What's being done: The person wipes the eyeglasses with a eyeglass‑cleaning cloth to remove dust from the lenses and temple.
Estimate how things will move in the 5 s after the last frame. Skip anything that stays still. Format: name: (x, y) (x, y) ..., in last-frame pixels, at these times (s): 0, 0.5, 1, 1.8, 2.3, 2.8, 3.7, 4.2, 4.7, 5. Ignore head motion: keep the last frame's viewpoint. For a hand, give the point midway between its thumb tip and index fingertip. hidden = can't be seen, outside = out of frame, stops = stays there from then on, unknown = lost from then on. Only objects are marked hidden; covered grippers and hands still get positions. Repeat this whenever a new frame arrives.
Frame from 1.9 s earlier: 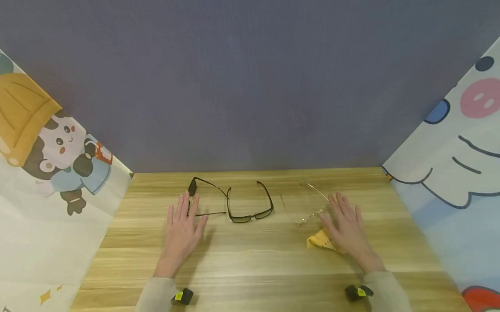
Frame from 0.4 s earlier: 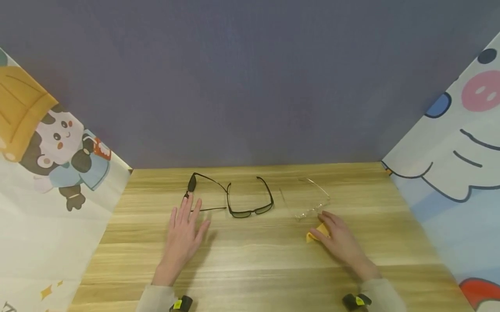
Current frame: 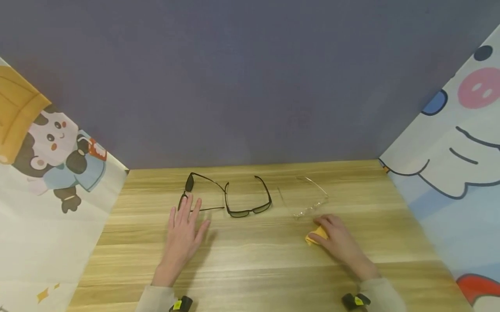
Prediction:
black sunglasses: (188, 192) (188, 192) (188, 192) (188, 192) (188, 192) (189, 191) (189, 193) (190, 202) (200, 209) (210, 209)
yellow cleaning cloth: (317, 236) (318, 236) (320, 223) (322, 217) (320, 219) (318, 219) (316, 223) (312, 225) (310, 226) (306, 227)
left hand: (204, 212) (206, 213) (209, 217) (202, 218) (197, 219) (191, 216) (181, 216) (189, 219) (195, 220) (202, 222)
right hand: (315, 229) (317, 233) (321, 221) (324, 215) (322, 217) (320, 218) (316, 222) (312, 224) (309, 225) (307, 226)

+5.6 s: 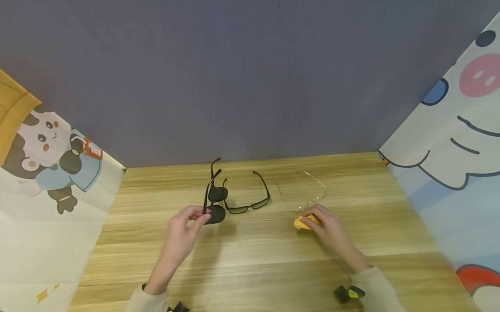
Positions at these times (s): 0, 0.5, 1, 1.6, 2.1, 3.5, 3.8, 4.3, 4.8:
black sunglasses: (216, 202) (220, 195) (224, 194) (235, 195) (242, 192) (259, 196) stops
yellow cleaning cloth: (304, 223) (302, 223) (297, 225) (293, 223) (285, 216) (265, 198) (262, 201) (256, 210) (266, 203)
left hand: (210, 217) (213, 212) (220, 212) (223, 207) (225, 205) (244, 209) stops
right hand: (305, 222) (303, 222) (298, 223) (293, 221) (286, 214) (268, 195) (265, 201) (260, 210) (269, 201)

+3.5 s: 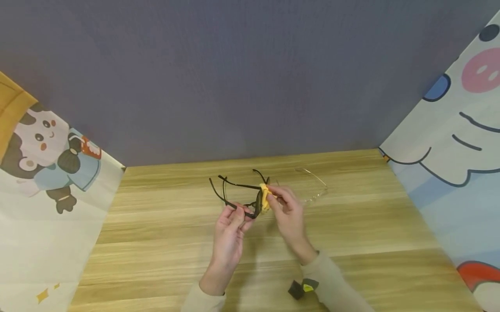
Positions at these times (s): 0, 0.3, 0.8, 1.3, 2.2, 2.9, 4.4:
yellow cleaning cloth: (266, 197) (262, 200) (257, 209) (266, 202) (256, 209) (268, 198) (269, 197)
right hand: (269, 194) (265, 200) (260, 209) (270, 199) (262, 210) (271, 198) (273, 197)

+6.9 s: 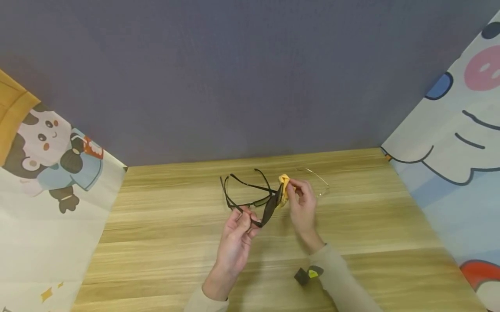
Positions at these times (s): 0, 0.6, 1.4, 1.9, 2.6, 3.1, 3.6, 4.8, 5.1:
yellow cleaning cloth: (284, 187) (277, 195) (286, 187) (277, 194) (283, 189) (280, 193) (279, 193) stops
left hand: (251, 214) (251, 212) (252, 214) (251, 212) (253, 214) (252, 214) (252, 214) (256, 217) (262, 223)
right hand: (290, 185) (284, 194) (291, 185) (283, 193) (290, 187) (286, 192) stops

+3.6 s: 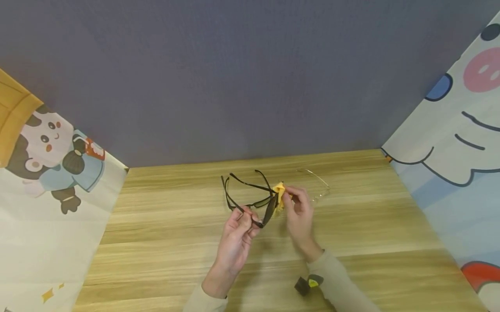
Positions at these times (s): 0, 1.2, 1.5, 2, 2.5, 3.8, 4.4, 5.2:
black sunglasses: (273, 201) (271, 203) (270, 204) (265, 196) (267, 196) stops
yellow cleaning cloth: (280, 194) (279, 196) (278, 198) (269, 204) (262, 208) (261, 210) (256, 217) (256, 218)
left hand: (253, 215) (257, 218) (262, 224) (263, 226) (266, 232) (263, 231) stops
right hand: (286, 193) (286, 196) (285, 197) (275, 206) (265, 210) (264, 211) (258, 221) (257, 225)

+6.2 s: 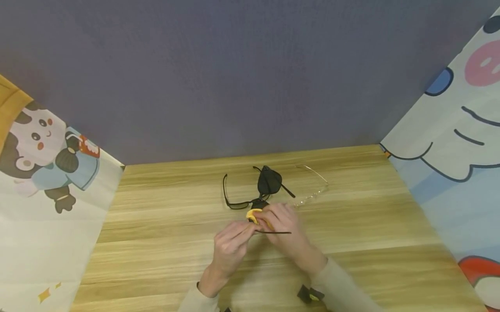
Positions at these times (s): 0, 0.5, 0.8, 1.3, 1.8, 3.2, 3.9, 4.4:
yellow cleaning cloth: (255, 216) (258, 212) (260, 210) (276, 199) (276, 185) (271, 193) (278, 184) (267, 195)
right hand: (258, 218) (261, 214) (264, 211) (277, 197) (281, 181) (275, 192) (283, 183) (271, 196)

